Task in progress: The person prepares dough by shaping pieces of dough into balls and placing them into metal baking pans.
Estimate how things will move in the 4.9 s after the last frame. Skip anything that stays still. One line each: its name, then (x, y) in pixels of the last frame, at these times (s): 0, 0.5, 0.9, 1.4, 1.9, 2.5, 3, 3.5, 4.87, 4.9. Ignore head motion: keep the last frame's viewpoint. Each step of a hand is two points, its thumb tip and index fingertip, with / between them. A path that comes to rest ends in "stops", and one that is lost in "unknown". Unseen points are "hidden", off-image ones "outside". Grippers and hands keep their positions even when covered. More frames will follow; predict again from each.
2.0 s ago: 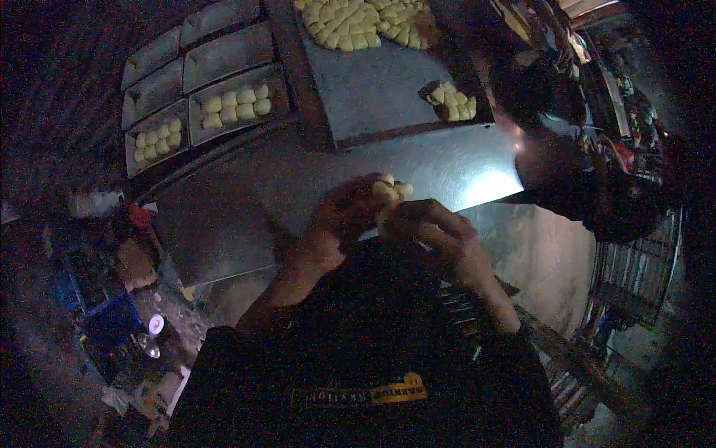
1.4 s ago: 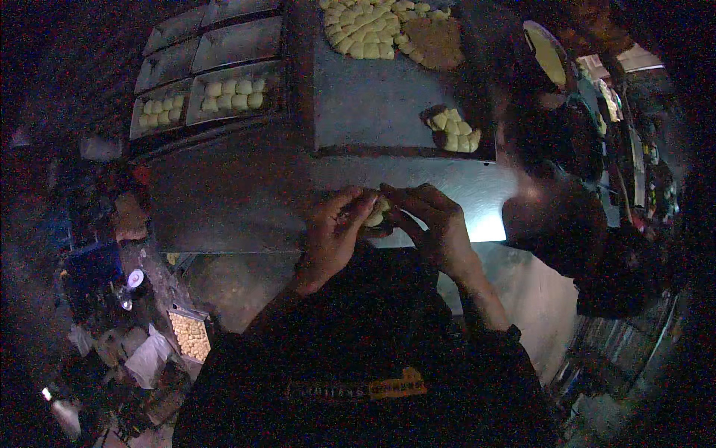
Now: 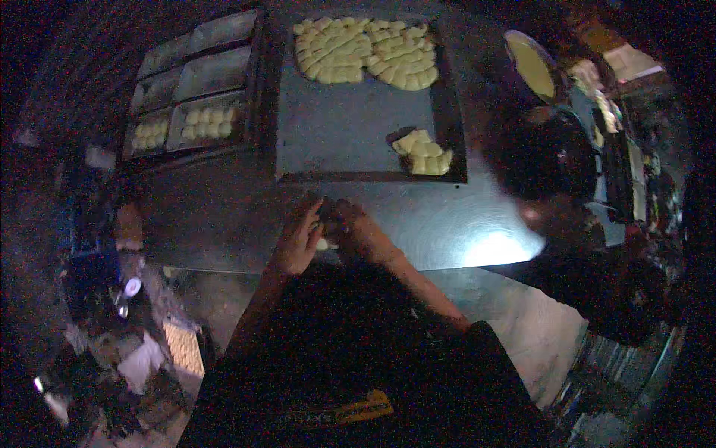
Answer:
small dough piece: hidden hidden hidden (499, 224) (476, 259) (501, 191) (511, 155) (315, 225) (392, 270) (394, 273)
left hand: (323, 225)/(318, 200) (413, 200)/(415, 182) (437, 188)/(439, 172) (489, 233)/(494, 217) (463, 281)/(493, 234) (403, 224)/(363, 169) (403, 234)/(407, 211) (314, 231)/(318, 217) (390, 279)/(387, 250) (393, 283)/(388, 253)
right hand: (331, 234)/(326, 214) (452, 154)/(453, 138) (489, 183)/(497, 166) (478, 229)/(490, 215) (464, 253)/(454, 248) (535, 138)/(526, 136) (507, 144)/(500, 145) (335, 219)/(328, 196) (399, 276)/(394, 263) (399, 278)/(395, 266)

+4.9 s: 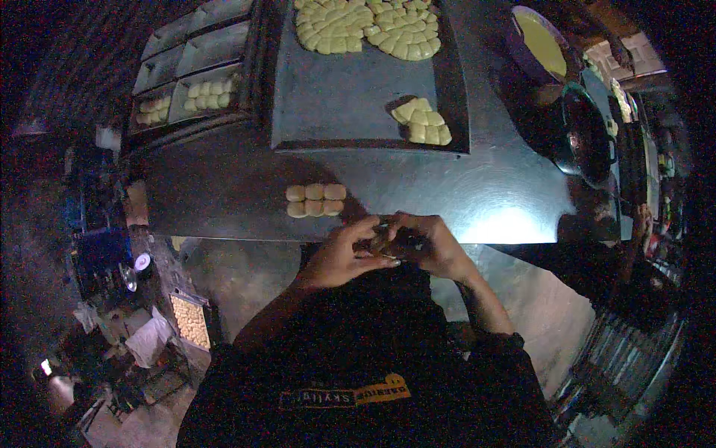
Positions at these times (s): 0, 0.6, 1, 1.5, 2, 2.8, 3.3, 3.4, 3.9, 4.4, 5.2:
small dough piece: (381, 241) hidden hidden hidden (354, 201) stops
small dough piece: hidden hidden hidden hidden hidden hidden (543, 120) (560, 114) (503, 140) (379, 198) (293, 212)
left hand: (386, 254)/(383, 222) (339, 235)/(336, 214) (340, 212)/(347, 179) (385, 193)/(384, 177) (426, 150)/(438, 133) (495, 276)/(505, 253) (469, 243)/(447, 152) (457, 246)/(441, 161) (337, 205)/(311, 164) (336, 204)/(350, 193) (284, 211)/(289, 197)
right hand: (392, 248)/(388, 236) (358, 250)/(345, 233) (350, 218)/(346, 196) (463, 140)/(469, 122) (482, 154)/(485, 135) (471, 247)/(473, 231) (546, 112)/(546, 118) (563, 117)/(562, 127) (557, 127)/(556, 136) (387, 185)/(373, 189) (304, 229)/(293, 207)

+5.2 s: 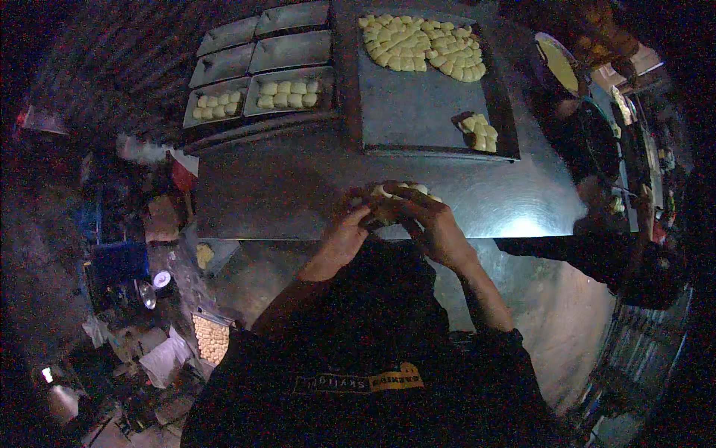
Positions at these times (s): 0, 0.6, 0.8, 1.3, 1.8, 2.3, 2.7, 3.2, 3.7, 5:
small dough piece: (383, 209) (444, 213) (454, 216) (465, 221) (427, 204) hidden hidden hidden hidden hidden
cluster of dough balls: (394, 193) (394, 193) (394, 193) (394, 193) (394, 193) (396, 205) (395, 196) (284, 50) (289, 57) (289, 57)
left hand: (369, 210)/(370, 197) (438, 206)/(433, 198) (449, 206)/(450, 207) (472, 232)/(459, 210) (414, 215)/(403, 195) (388, 214)/(380, 189) (388, 203)/(381, 183) (228, 176)/(215, 161) (247, 234)/(246, 223) (512, 228)/(520, 212)
right hand: (400, 222)/(391, 201) (461, 222)/(457, 206) (467, 217)/(464, 202) (477, 223)/(471, 209) (436, 215)/(422, 194) (424, 210)/(414, 183) (392, 212)/(379, 186) (295, 51)/(290, 39) (415, 50)/(409, 42) (498, 227)/(501, 212)

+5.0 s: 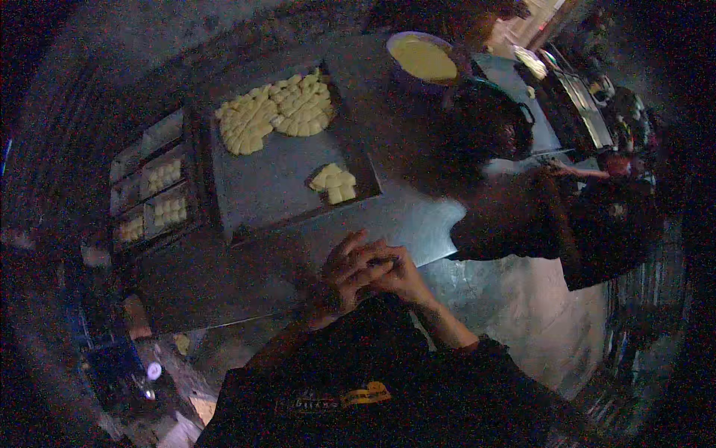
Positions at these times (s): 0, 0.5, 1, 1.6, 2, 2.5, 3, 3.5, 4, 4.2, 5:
small dough piece: hidden (406, 245) (398, 217) (390, 191) (295, 246) (305, 274) (320, 264) (323, 276) (293, 287) (290, 287) hidden
left hand: (378, 277)/(381, 258) (425, 275)/(396, 210) (356, 269)/(333, 236) (338, 258)/(345, 245) (293, 261)/(290, 246) (299, 266)/(305, 257) (314, 260)/(315, 256) (330, 279)/(325, 262) (284, 273)/(290, 262) (269, 274)/(272, 255) (323, 258)/(319, 240)
right hand: (365, 278)/(364, 263) (424, 237)/(410, 240) (471, 124)/(472, 122) (398, 173)/(390, 178) (303, 252)/(292, 229) (323, 280)/(306, 268) (336, 262)/(324, 246) (337, 279)/(328, 269) (317, 303)/(295, 288) (309, 298)/(291, 278) (369, 184)/(362, 176)

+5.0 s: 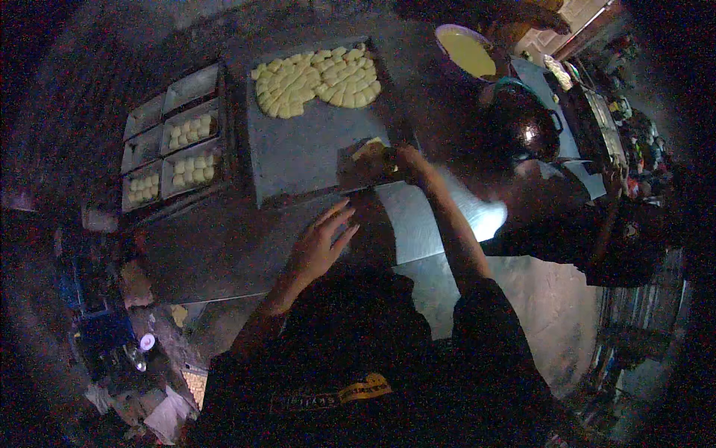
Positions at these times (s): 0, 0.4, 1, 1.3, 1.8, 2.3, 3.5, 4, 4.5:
small dough piece: (390, 160) (416, 175) (472, 216) (506, 244) hidden hidden (358, 239) (373, 230) (378, 245)
left hand: (354, 231)/(350, 212) (372, 185)/(367, 175) (505, 267)/(503, 242) (515, 251)/(510, 208) (424, 245)/(404, 209) (379, 237)/(376, 214) (349, 235)/(357, 226) (365, 229)/(357, 223) (364, 244)/(367, 231)
right hand: (395, 163)/(389, 154) (415, 175)/(411, 169) (483, 252)/(480, 245) (504, 236)/(490, 244) (509, 115)/(512, 121) (489, 113)/(488, 121) (381, 253)/(374, 242) (395, 230)/(384, 213) (386, 253)/(380, 241)

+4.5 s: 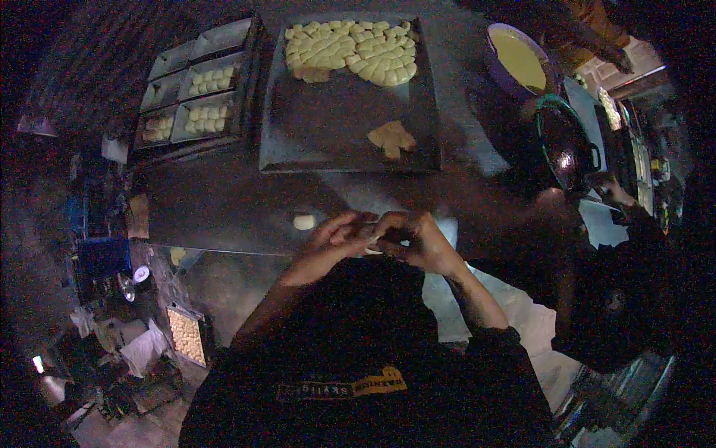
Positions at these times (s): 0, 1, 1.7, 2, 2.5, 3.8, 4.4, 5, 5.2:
small dough piece: (374, 239) (307, 208) stops
small dough piece: (392, 151) (392, 151) (397, 160) (401, 199) (445, 250) (486, 146) (307, 215) (320, 247) (339, 241)
left hand: (362, 233)/(370, 219) (307, 221)/(300, 186) (359, 205)/(352, 175) (377, 209)/(383, 190) (442, 270)/(461, 240) (361, 212)/(369, 196) (317, 221)/(320, 210) (328, 240)/(328, 226) (345, 244)/(343, 232)
right hand: (382, 249)/(378, 234) (314, 212)/(314, 192) (394, 164)/(391, 153) (400, 208)/(404, 190) (428, 253)/(425, 247) (505, 134)/(485, 144) (337, 218)/(328, 196) (350, 260)/(348, 247) (365, 246)/(360, 229)

